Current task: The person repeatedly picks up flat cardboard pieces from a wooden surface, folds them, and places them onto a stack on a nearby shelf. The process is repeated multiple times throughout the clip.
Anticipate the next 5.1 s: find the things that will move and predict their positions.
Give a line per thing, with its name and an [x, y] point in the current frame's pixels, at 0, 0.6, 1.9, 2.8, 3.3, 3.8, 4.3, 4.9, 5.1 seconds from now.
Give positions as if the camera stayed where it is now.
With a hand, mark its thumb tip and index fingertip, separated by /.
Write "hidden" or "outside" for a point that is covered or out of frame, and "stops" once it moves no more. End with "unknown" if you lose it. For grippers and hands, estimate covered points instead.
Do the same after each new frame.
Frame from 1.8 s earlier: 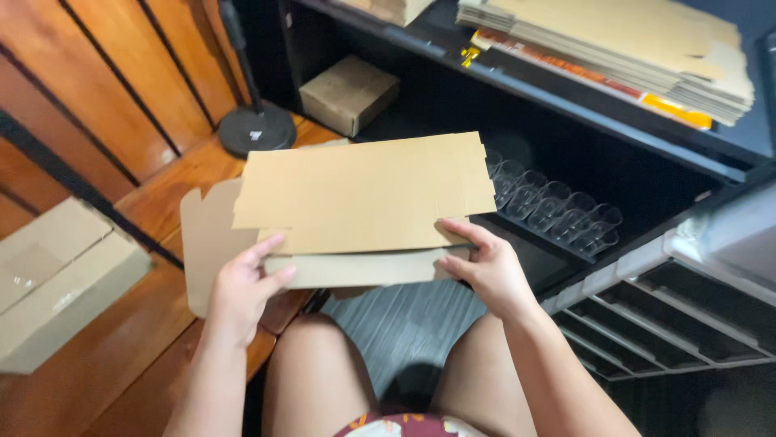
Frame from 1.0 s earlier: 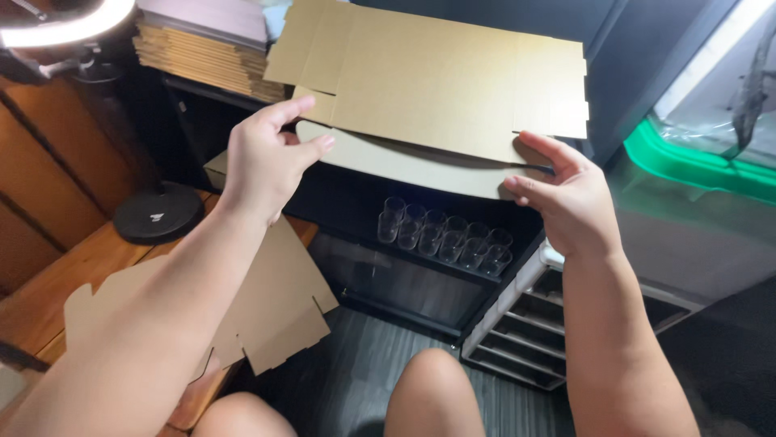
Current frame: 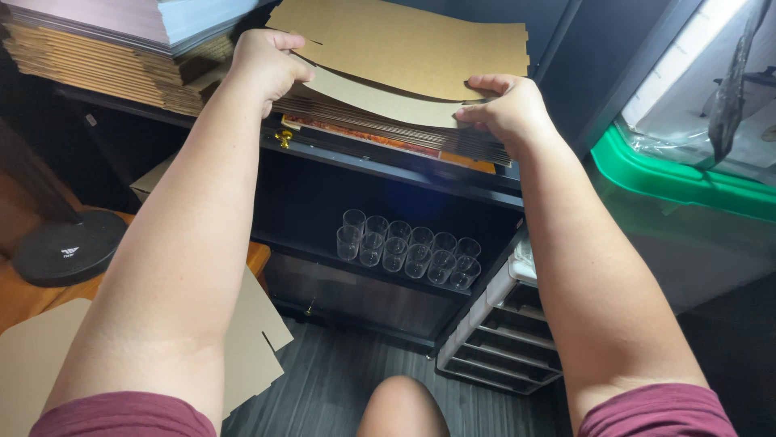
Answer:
die-cut brown cardboard box blank: [400, 57] [392, 80] [378, 101] stops
die-cut brown cardboard box blank: [238, 354] [238, 354] [238, 354] [238, 354] [238, 354] [238, 354] [238, 354] [101, 365] [94, 366]
left hand: [311, 79]/[302, 42] [316, 99]/[304, 62] [214, 178]/[200, 156] outside outside outside outside outside outside
right hand: [454, 118]/[467, 84] [457, 126]/[467, 100] [445, 106]/[449, 101] [237, 346]/[222, 332] [200, 363]/[201, 339] stops

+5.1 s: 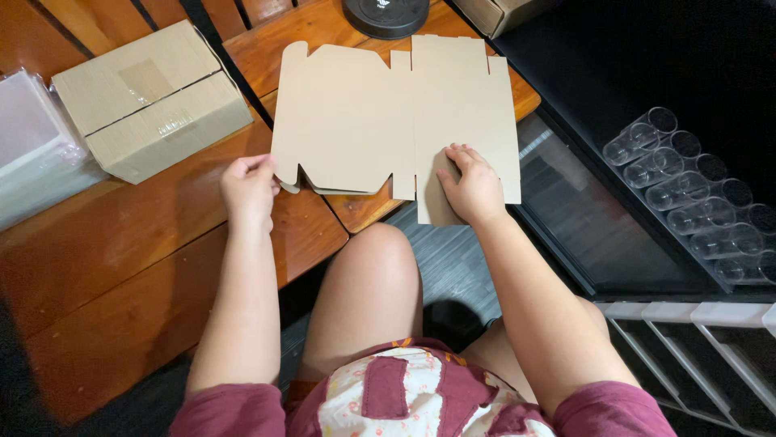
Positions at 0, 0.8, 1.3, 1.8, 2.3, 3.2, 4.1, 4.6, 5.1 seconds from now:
die-cut brown cardboard box blank: [398, 123] [398, 123] [397, 119] [405, 111] [463, 82] [479, 117] [418, 67] [409, 78] [396, 79]
left hand: [272, 157]/[270, 159] [278, 138]/[272, 137] [279, 138]/[281, 146] [351, 99]/[336, 90] [439, 117]/[434, 108] [460, 126]/[431, 126] [437, 100]/[425, 105] [403, 103]/[395, 111] [315, 77]/[312, 79]
right hand: [441, 172]/[447, 152] [440, 171]/[448, 152] [431, 177]/[441, 156] [394, 191]/[421, 142] [431, 167]/[462, 142] [479, 164]/[488, 157] [529, 161]/[536, 165] [480, 168]/[506, 156] [475, 173]/[498, 157]

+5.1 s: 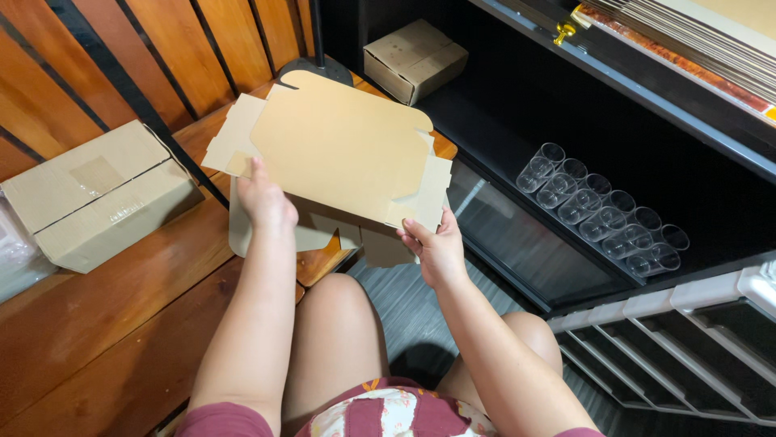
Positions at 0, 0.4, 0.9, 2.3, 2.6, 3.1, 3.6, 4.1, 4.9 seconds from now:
die-cut brown cardboard box blank: [333, 148] [333, 155] [408, 119] outside outside outside outside outside outside
left hand: [255, 156]/[253, 158] [250, 177]/[247, 176] [272, 153]/[273, 144] outside outside outside outside [552, 42]/[511, 14] [276, 232]/[257, 221]
right hand: [404, 218]/[422, 203] [419, 214]/[435, 197] [512, 199]/[537, 170] outside outside outside outside outside [503, 201]/[504, 194]

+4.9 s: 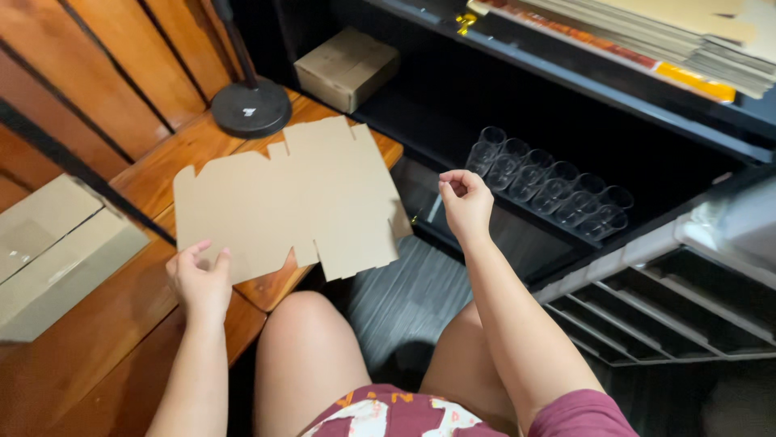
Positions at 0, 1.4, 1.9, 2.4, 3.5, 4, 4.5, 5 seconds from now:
die-cut brown cardboard box blank: [291, 204] [291, 204] [291, 206] [292, 206] [299, 197] [328, 189] [313, 196] [303, 195]
left hand: [228, 253]/[207, 245] [213, 280]/[187, 263] [212, 280]/[191, 265] [207, 279]/[189, 269] [200, 249]/[194, 250] [230, 241]/[222, 236] [257, 237]/[253, 228] [265, 237]/[266, 231]
right hand: [442, 185]/[442, 178] [394, 238]/[412, 218] [394, 236]/[410, 216] [398, 221]/[406, 213] [393, 223]/[408, 197] [421, 200]/[436, 180] [349, 223]/[352, 205] [313, 266]/[311, 251]

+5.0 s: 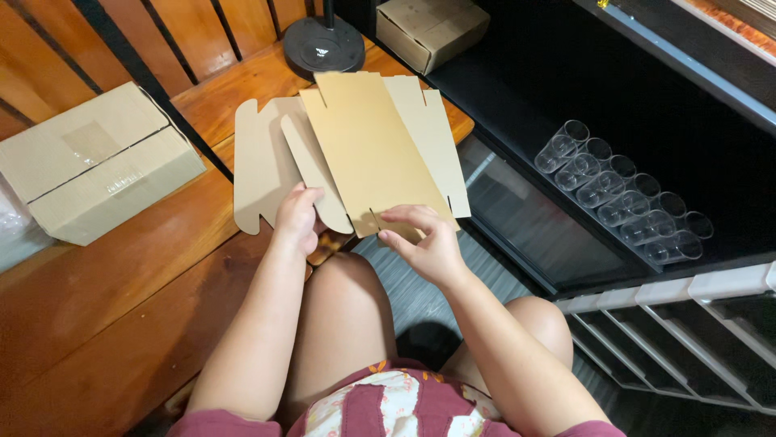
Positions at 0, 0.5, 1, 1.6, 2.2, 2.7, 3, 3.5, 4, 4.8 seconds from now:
die-cut brown cardboard box blank: [370, 155] [392, 156] [407, 156] [407, 151] [417, 128] [646, 22] outside outside outside outside
left hand: [320, 191]/[320, 185] [376, 190]/[373, 187] [349, 161]/[331, 144] [337, 170]/[328, 147] [316, 178]/[304, 145] [418, 98]/[408, 25] outside outside outside outside
right hand: [380, 233]/[382, 218] [399, 226]/[406, 211] [427, 224]/[442, 202] [444, 213]/[456, 194] [471, 209]/[486, 175] [695, 175]/[720, 123] outside outside outside outside

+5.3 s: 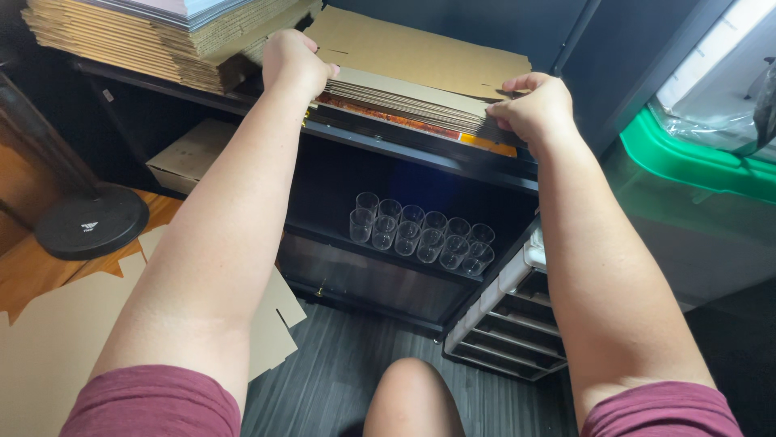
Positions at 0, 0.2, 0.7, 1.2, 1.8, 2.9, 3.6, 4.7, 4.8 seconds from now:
die-cut brown cardboard box blank: [418, 58] [420, 62] [407, 96] [407, 96] hidden hidden hidden hidden hidden
die-cut brown cardboard box blank: [257, 322] [257, 322] [257, 322] [257, 322] [257, 322] [119, 346] [111, 349] [106, 346] [102, 347]
left hand: [338, 68]/[314, 52] [323, 54]/[298, 43] [284, 252]/[268, 223] [59, 422]/[24, 418] outside outside outside outside outside
right hand: [489, 110]/[502, 90] [509, 83]/[531, 62] [395, 185]/[404, 162] [322, 293]/[327, 282] [295, 322]/[307, 299] [286, 327]/[300, 298] [271, 337]/[301, 296] [277, 336]/[303, 293] [279, 334]/[302, 292]

